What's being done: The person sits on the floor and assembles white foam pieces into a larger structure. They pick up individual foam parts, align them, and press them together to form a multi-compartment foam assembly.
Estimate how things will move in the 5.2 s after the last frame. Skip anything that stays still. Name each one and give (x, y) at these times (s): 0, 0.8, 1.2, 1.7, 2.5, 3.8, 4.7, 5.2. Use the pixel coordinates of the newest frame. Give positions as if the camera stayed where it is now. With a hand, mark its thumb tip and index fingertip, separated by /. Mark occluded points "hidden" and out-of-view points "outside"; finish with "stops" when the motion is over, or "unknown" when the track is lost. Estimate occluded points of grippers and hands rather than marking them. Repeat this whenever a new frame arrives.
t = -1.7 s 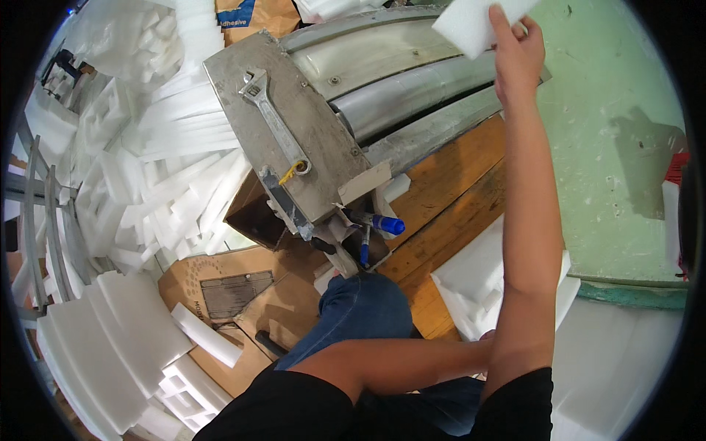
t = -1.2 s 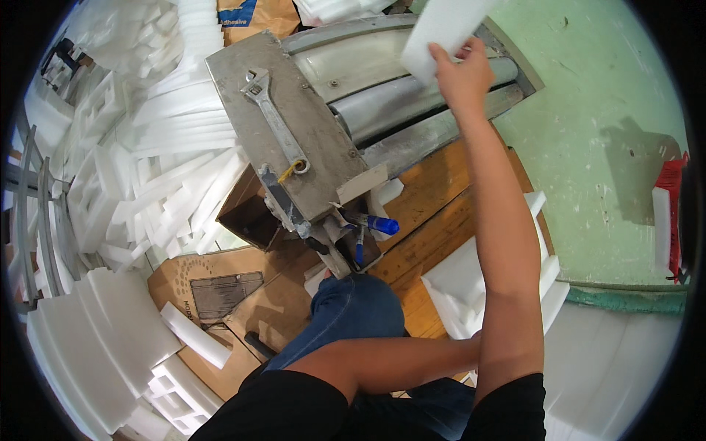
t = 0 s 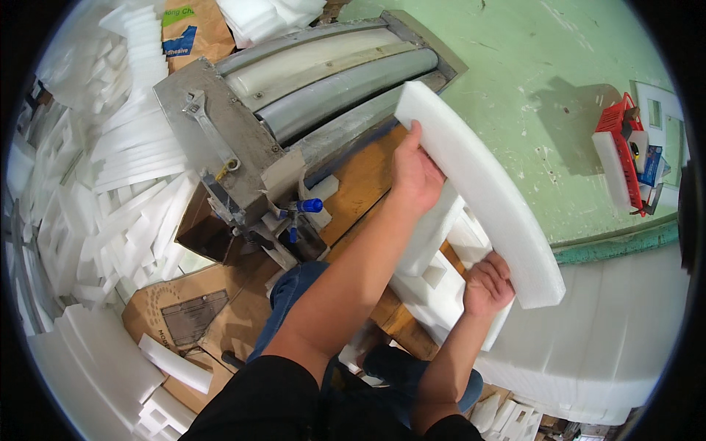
long white foam strip: (491, 187) (430, 21) (437, 48) (548, 238) (465, 291) (432, 283) (441, 298) (441, 295)
white multi-compartment foam assembly: (450, 262) (450, 262) (450, 262) (450, 262) (447, 266) (447, 275) (464, 274) (469, 277)
left hand: (414, 120)/(435, 118) (392, 119)/(395, 118) (400, 126)/(413, 123) (438, 185)/(434, 173) (425, 234)/(414, 221) (425, 219)/(414, 215) (428, 238)/(422, 209) (461, 323)/(482, 334)
right hand: (521, 257)/(510, 242) (380, 58)/(398, 56) (435, 53)/(417, 51) (551, 257)/(537, 242) (480, 342)/(489, 327) (468, 318)/(472, 299) (493, 323)/(499, 314) (485, 318)/(491, 309)

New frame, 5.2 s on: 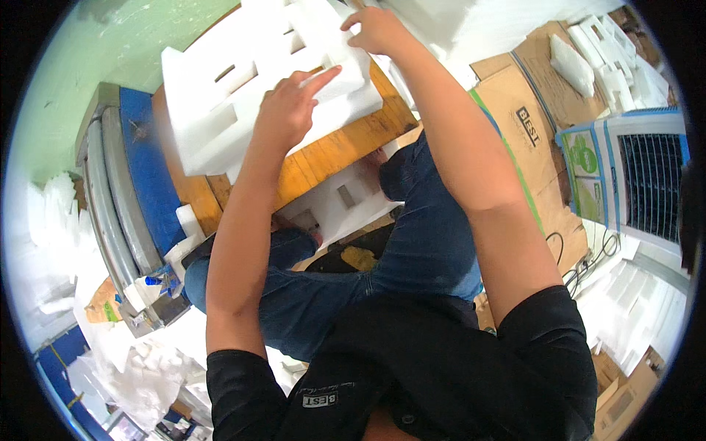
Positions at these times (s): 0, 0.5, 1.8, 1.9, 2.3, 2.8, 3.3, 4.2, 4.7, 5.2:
long white foam strip: (285, 114) (295, 115) (294, 116) (296, 109) (288, 117) (296, 99) (298, 106) (292, 122) (287, 129) (273, 117)
white multi-compartment foam assembly: (263, 79) (277, 83) (265, 96) (266, 92) (268, 101) (273, 84) (292, 99) (299, 112) (295, 113) (283, 97)
left hand: (312, 101)/(338, 69) (296, 98)/(323, 65) (304, 90)/(326, 63) (305, 92)/(329, 63) (316, 84)/(337, 57) (228, 106)/(183, 103) (215, 136)/(188, 137) (217, 131)/(185, 138) (219, 129)/(190, 133) (197, 134)/(186, 137)
right hand: (351, 42)/(343, 30) (350, 29)/(343, 27) (361, 33)/(347, 25) (361, 34)/(348, 25) (364, 36)/(356, 26) (368, 32)/(362, 18) (346, 41)/(362, 17) (318, 86)/(308, 59) (278, 107)/(275, 85) (281, 111)/(280, 86)

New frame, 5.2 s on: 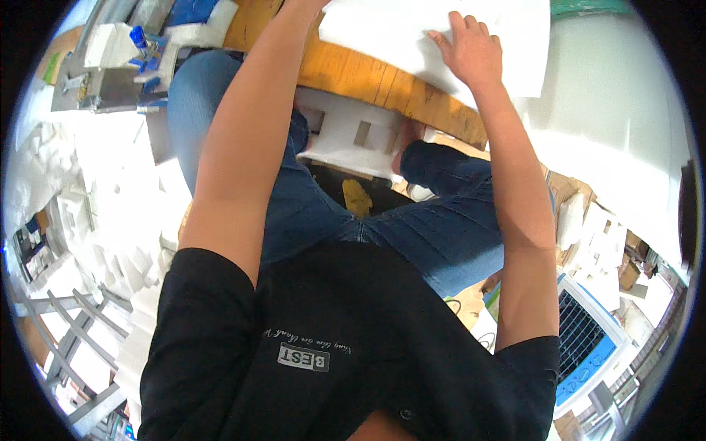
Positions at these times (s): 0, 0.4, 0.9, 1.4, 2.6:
long white foam strip: (403, 24) outside (472, 19) outside hidden
white multi-compartment foam assembly: (441, 28) outside (505, 7) outside hidden
right hand: (432, 33)/(453, 21) (430, 5)/(457, 2) outside/(502, 6) (515, 33)/(565, 41) (585, 51)/(617, 28)

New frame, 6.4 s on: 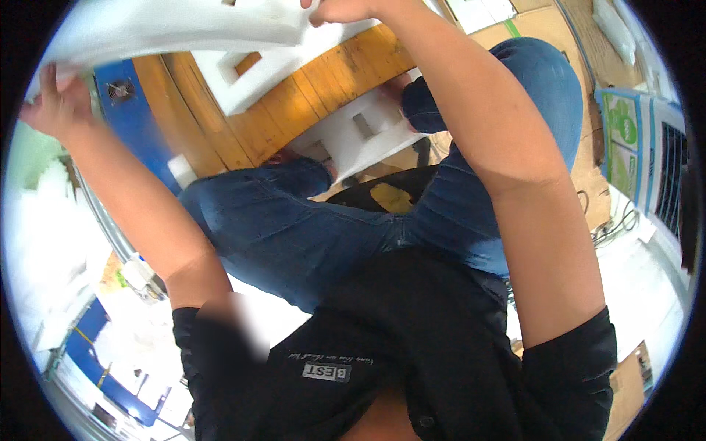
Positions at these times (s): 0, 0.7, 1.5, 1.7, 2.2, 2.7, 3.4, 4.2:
long white foam strip: (182, 31) (153, 60) (137, 39) (135, 27) hidden hidden hidden hidden
white multi-compartment foam assembly: (193, 17) (148, 20) (143, 0) outside hidden hidden hidden hidden
right hand: (311, 19)/(308, 1) (275, 16)/(274, 23) outside unknown

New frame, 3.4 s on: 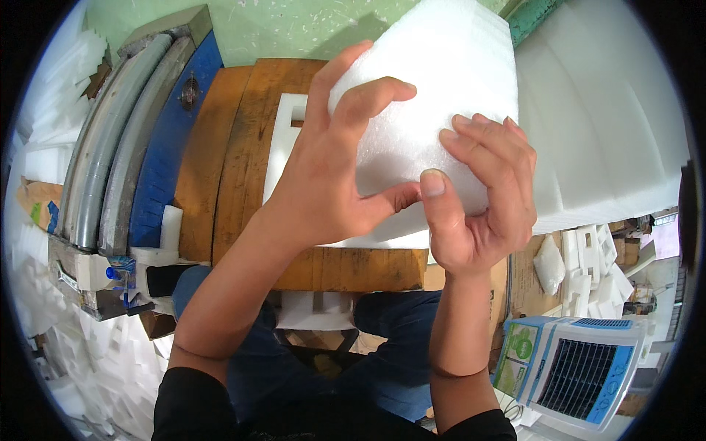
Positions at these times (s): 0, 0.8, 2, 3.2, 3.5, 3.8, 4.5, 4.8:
white multi-compartment foam assembly: (430, 116) (411, 190) (425, 146) (435, 124) (438, 126) (437, 125) (433, 138) (429, 137)
left hand: (406, 184)/(418, 94) (429, 189)/(408, 96) (413, 202)/(409, 117) (403, 192)/(441, 115) (402, 187)/(443, 130) (406, 185)/(447, 128) (392, 163)/(401, 99) (410, 156)/(414, 112)
right hand: (423, 174)/(446, 141) (441, 193)/(472, 152) (437, 192)/(453, 160) (433, 176)/(455, 152) (434, 175)/(456, 152) (433, 174)/(455, 153) (450, 175)/(463, 152) (444, 167)/(453, 157)

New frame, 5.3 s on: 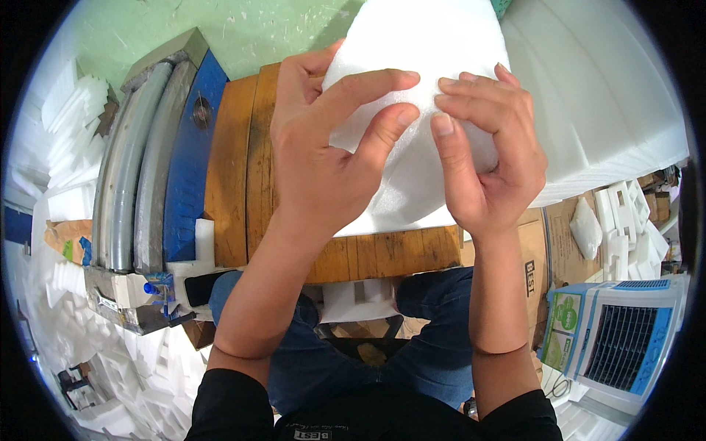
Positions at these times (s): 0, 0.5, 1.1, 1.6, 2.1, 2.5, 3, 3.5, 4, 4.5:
white multi-compartment foam assembly: (419, 105) (417, 84) (405, 84) (398, 86) (398, 85) (399, 85) (399, 85) (399, 84) (416, 68) (424, 83)
left hand: (411, 118)/(413, 85) (430, 124)/(430, 84) (438, 137)/(417, 54) (451, 164)/(418, 56) (447, 165)/(420, 55) (442, 165)/(418, 57) (440, 166)/(419, 56) (441, 168)/(419, 57) (425, 169)/(408, 57) (417, 170)/(405, 62)
right hand: (438, 115)/(443, 107) (474, 117)/(471, 97) (492, 109)/(481, 82) (499, 107)/(485, 84) (498, 103)/(484, 82) (497, 104)/(485, 82) (497, 105)/(483, 82) (497, 107)/(482, 82) (462, 112)/(463, 90) (434, 117)/(446, 101)

